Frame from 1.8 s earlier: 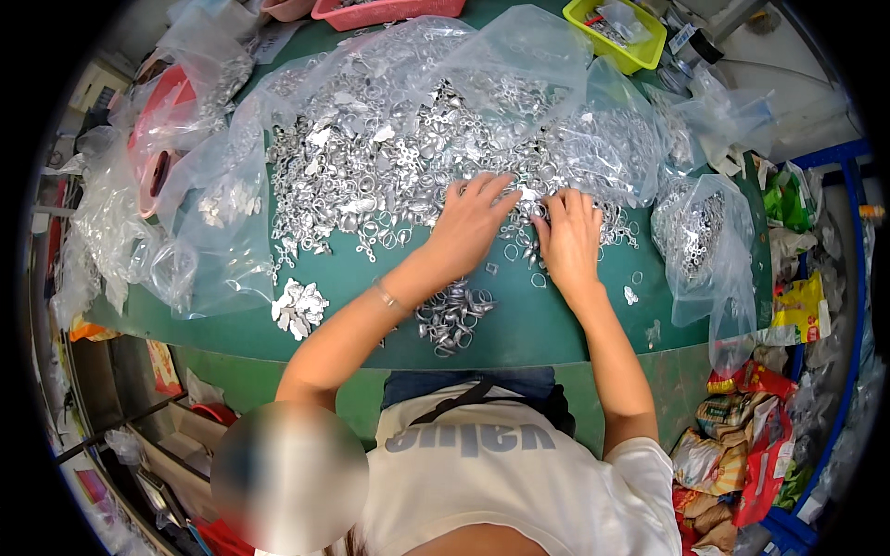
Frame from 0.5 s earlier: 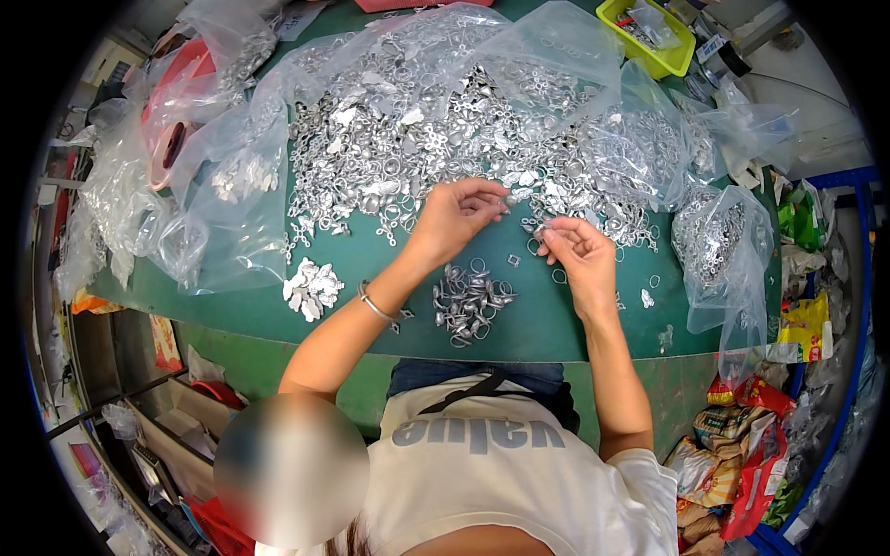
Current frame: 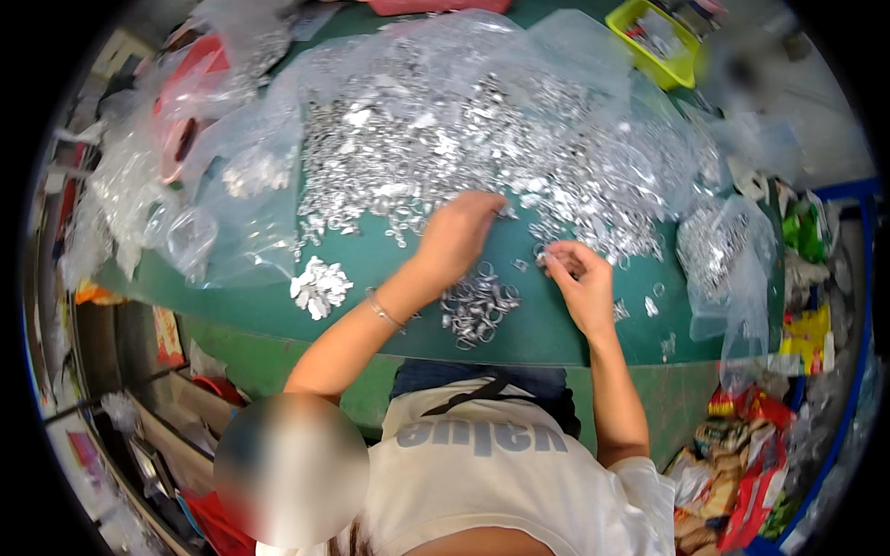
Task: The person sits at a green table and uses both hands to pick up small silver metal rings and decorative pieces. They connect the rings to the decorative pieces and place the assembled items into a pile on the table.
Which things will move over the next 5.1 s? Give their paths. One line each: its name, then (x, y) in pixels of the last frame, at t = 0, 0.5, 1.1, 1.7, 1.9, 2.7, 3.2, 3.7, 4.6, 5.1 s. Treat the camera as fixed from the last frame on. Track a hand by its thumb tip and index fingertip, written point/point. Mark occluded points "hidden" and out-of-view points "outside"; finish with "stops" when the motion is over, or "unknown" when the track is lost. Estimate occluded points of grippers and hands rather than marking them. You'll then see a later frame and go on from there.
bunch of silver rings: (477, 306) (477, 306) (477, 306) (477, 306) (477, 306) (475, 305) (483, 301) (483, 301) (466, 332) (476, 386)
left hand: (492, 221)/(506, 202) (522, 276)/(526, 257) (181, 239)/(174, 233) (443, 272)/(450, 249) (462, 241)/(472, 222) (465, 391)/(482, 374) (474, 371)/(490, 368) (473, 365)/(488, 361) (450, 328)/(498, 338) (483, 357)/(517, 362)
right hand: (549, 258)/(549, 250) (532, 259)/(529, 255) (552, 240)/(558, 203) (560, 220)/(562, 203) (544, 201)/(550, 196) (481, 342)/(475, 275) (537, 287)/(534, 254) (522, 254)/(523, 251) (460, 362)/(446, 327) (471, 411)/(464, 392)

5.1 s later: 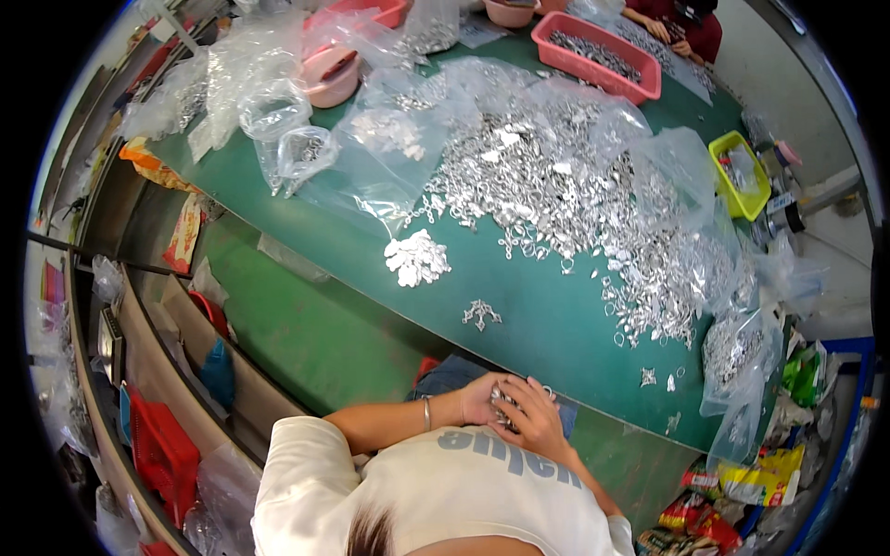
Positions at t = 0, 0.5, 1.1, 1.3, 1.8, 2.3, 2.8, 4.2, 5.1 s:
bunch of silver rings: (503, 406) (521, 356) (479, 192) (479, 110) (426, 114) (415, 131) (474, 115) hidden hidden
clear plastic bag of silver rings: (417, 95) (417, 95) (472, 83) (467, 71) (468, 73) (470, 85) (447, 78) (477, 76) (477, 76)
left hand: (520, 381)/(547, 396) (523, 328)/(548, 335) (462, 161)/(478, 154) (458, 84)/(476, 77) (400, 94)/(415, 80) (389, 112)/(403, 96) (449, 93)/(464, 85) (518, 253)/(536, 228) (519, 255)/(537, 234)
right hand: (496, 425)/(500, 404) (507, 377)/(505, 358) (513, 75)/(526, 76) (517, 45)/(529, 61) (484, 86)/(503, 71) (479, 82)/(489, 91) (485, 34)/(463, 41) (604, 276)/(605, 254) (607, 269)/(614, 255)

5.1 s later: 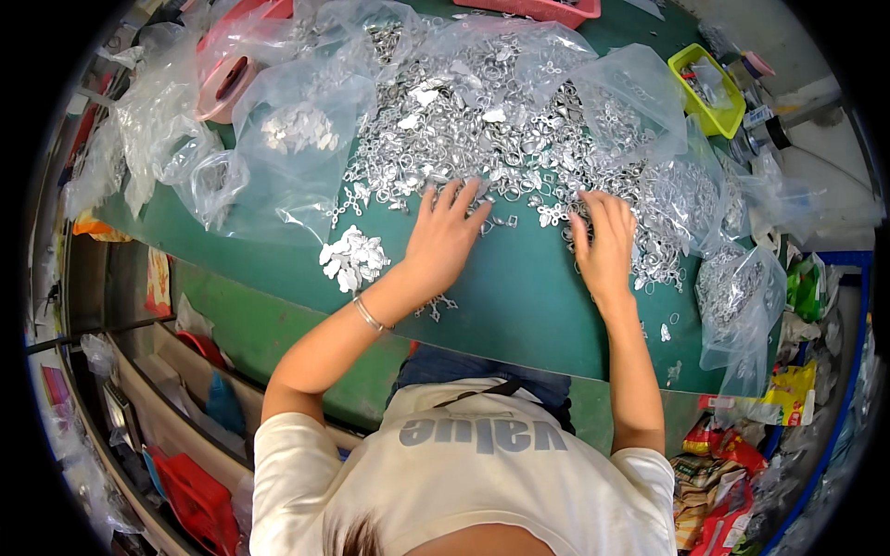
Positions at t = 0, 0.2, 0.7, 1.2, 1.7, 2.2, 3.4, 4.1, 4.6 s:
left hand: (467, 224)/(482, 197) (455, 217)/(468, 190) (518, 312)/(537, 290) (501, 326)/(527, 308) (494, 329)/(522, 309) (498, 333)/(525, 315) (496, 79)/(492, 48) (518, 94)/(505, 46) (519, 147)/(542, 99)
right hand: (571, 221)/(576, 204) (567, 228)/(572, 216) (590, 236)/(603, 212) (584, 195)/(601, 174) (524, 272)/(522, 246) (590, 225)/(594, 204) (528, 45)/(541, 39) (511, 74)/(526, 54) (533, 130)/(550, 98)

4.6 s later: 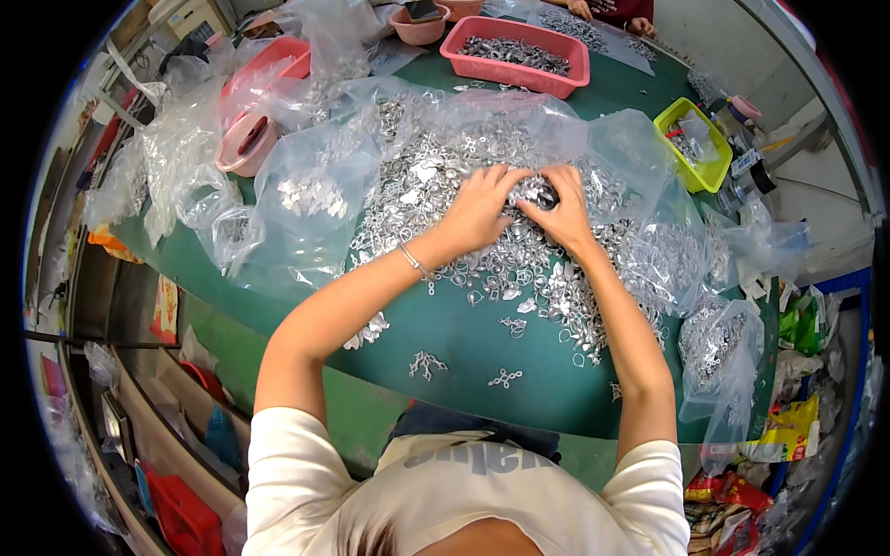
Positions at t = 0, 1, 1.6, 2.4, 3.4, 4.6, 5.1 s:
silver looped cross piece: hidden hidden hidden (498, 345) (504, 385) stops
left hand: (507, 221)/(527, 175) (513, 281)/(534, 247) (491, 354)/(517, 320) (494, 353)/(491, 335) (522, 306)/(535, 289) (490, 305)/(500, 283) (502, 313)/(509, 303)
right hand: (520, 204)/(536, 172) (539, 282)/(540, 263) (524, 317)/(524, 282) (564, 341)/(569, 337) (597, 284)/(610, 272) (584, 331)/(591, 329) (540, 337)/(541, 316)

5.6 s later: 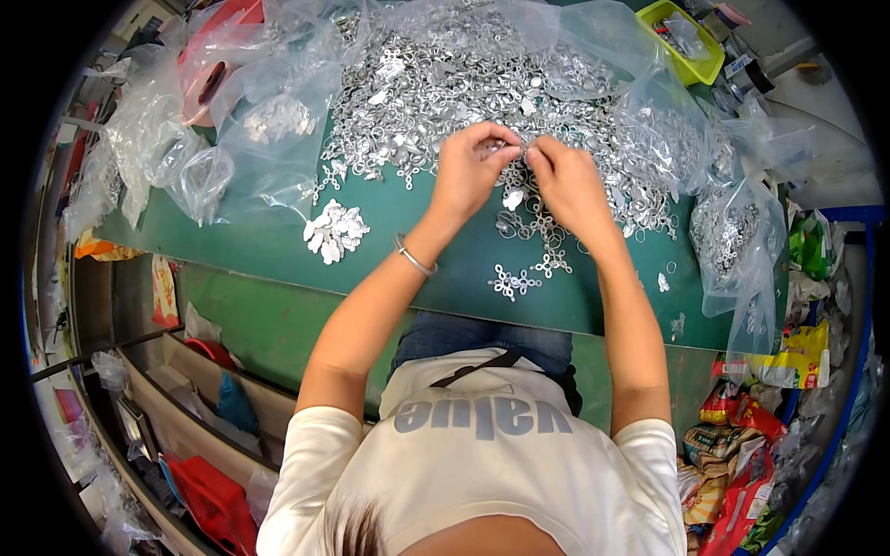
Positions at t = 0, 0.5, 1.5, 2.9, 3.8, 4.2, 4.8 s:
left hand: (517, 155)/(517, 137) (482, 138)/(496, 119) (504, 237)/(514, 224) (475, 233)/(484, 200) (419, 259)/(419, 241) (413, 267)/(401, 237) (405, 257)/(410, 245)
right hand: (534, 152)/(533, 157) (567, 258)/(575, 261) (571, 261)/(568, 259) (561, 229)/(564, 224) (564, 256)/(568, 253) (643, 271)/(637, 261) (530, 291)/(531, 286)

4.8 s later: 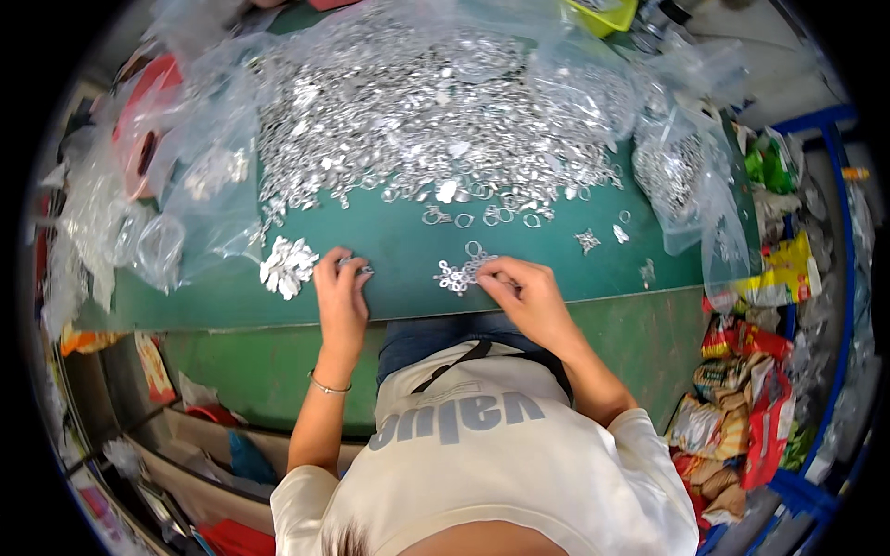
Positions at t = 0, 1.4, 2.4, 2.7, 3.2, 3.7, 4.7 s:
small cluster of silver charms: (356, 268) (582, 252) (588, 251) stops
left hand: (358, 275)/(360, 263) (562, 277)/(578, 239) (433, 212)/(435, 185) (430, 215)/(429, 184) (380, 264)/(370, 233) (388, 278)/(381, 257) (389, 191)/(387, 182)
right hand: (483, 278)/(483, 272) (613, 254)/(608, 242) (526, 174)/(512, 172) (495, 196)/(484, 191) (391, 261)/(380, 241) (479, 163)/(472, 150) (425, 203)/(430, 190)

